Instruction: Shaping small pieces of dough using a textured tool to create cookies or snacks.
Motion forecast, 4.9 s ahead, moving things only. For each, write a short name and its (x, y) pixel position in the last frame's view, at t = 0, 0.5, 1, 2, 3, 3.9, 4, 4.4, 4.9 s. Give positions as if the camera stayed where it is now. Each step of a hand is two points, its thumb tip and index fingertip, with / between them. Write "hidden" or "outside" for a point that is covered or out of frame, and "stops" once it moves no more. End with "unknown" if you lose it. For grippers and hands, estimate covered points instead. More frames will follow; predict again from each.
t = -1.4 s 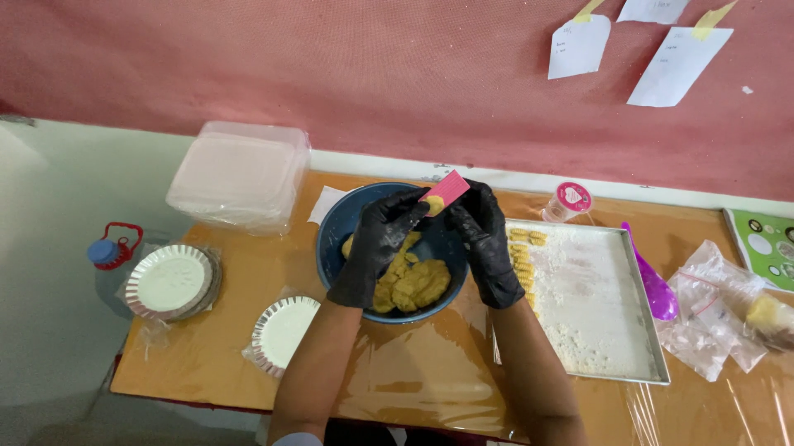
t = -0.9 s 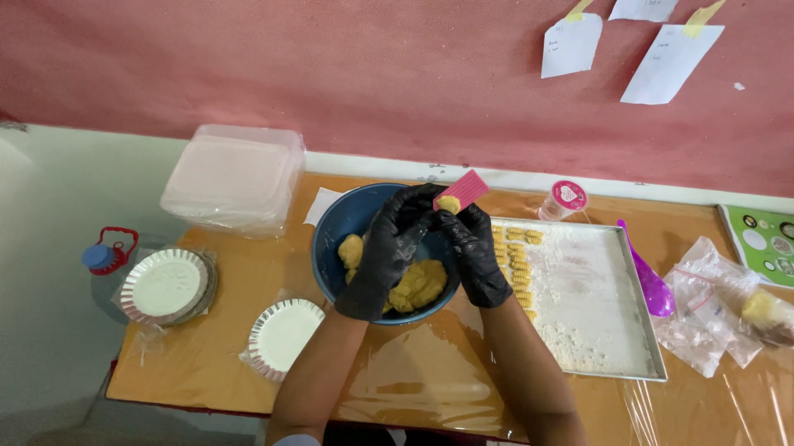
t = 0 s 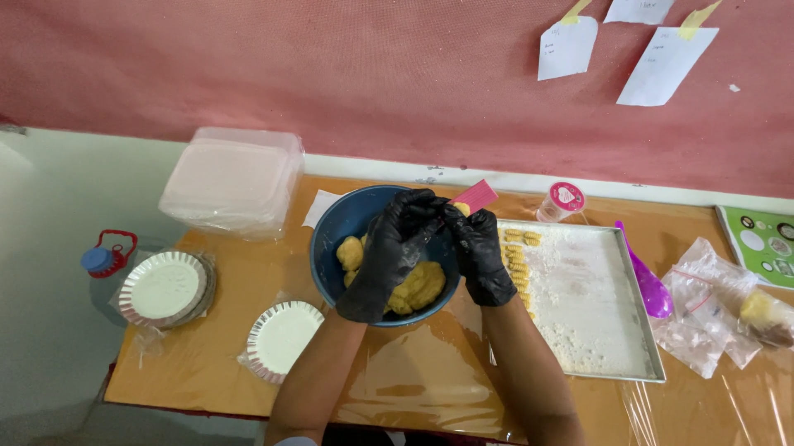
right hand: (439, 202)/(444, 223) (435, 196)/(441, 209) (435, 202)/(438, 206) (440, 206)/(443, 214) (444, 197)/(449, 196) (446, 190)/(451, 194) (442, 194)/(453, 186) (452, 187)/(456, 190) (453, 183)/(454, 185)

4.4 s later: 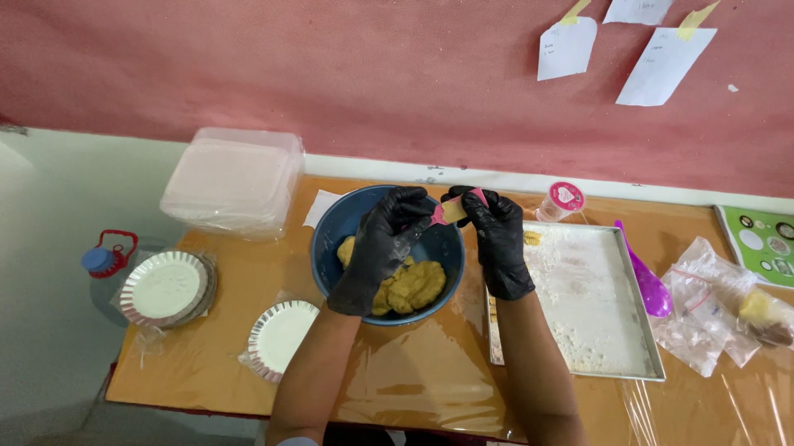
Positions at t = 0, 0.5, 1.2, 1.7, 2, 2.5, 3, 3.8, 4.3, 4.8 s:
small piece of yellow dough: (455, 208) (461, 205) (456, 203) (462, 205) (470, 202) (476, 205) (476, 204) (476, 203) (466, 204) (464, 204)
left hand: (429, 220)/(422, 192) (426, 217)/(421, 191) (423, 215)/(418, 190) (429, 220)/(424, 196) (429, 224)/(425, 220) (423, 232)/(424, 223) (423, 234)/(424, 223) (427, 233)/(425, 223) (421, 227)/(421, 221) (423, 232)/(421, 213)
right hand: (452, 186)/(457, 189) (453, 182)/(454, 184) (464, 182)/(457, 183) (464, 204)/(457, 204) (468, 195)/(453, 225) (456, 207)/(457, 202) (464, 204)/(462, 206) (456, 205)/(453, 209) (469, 200)/(460, 221) (473, 201)/(453, 229)

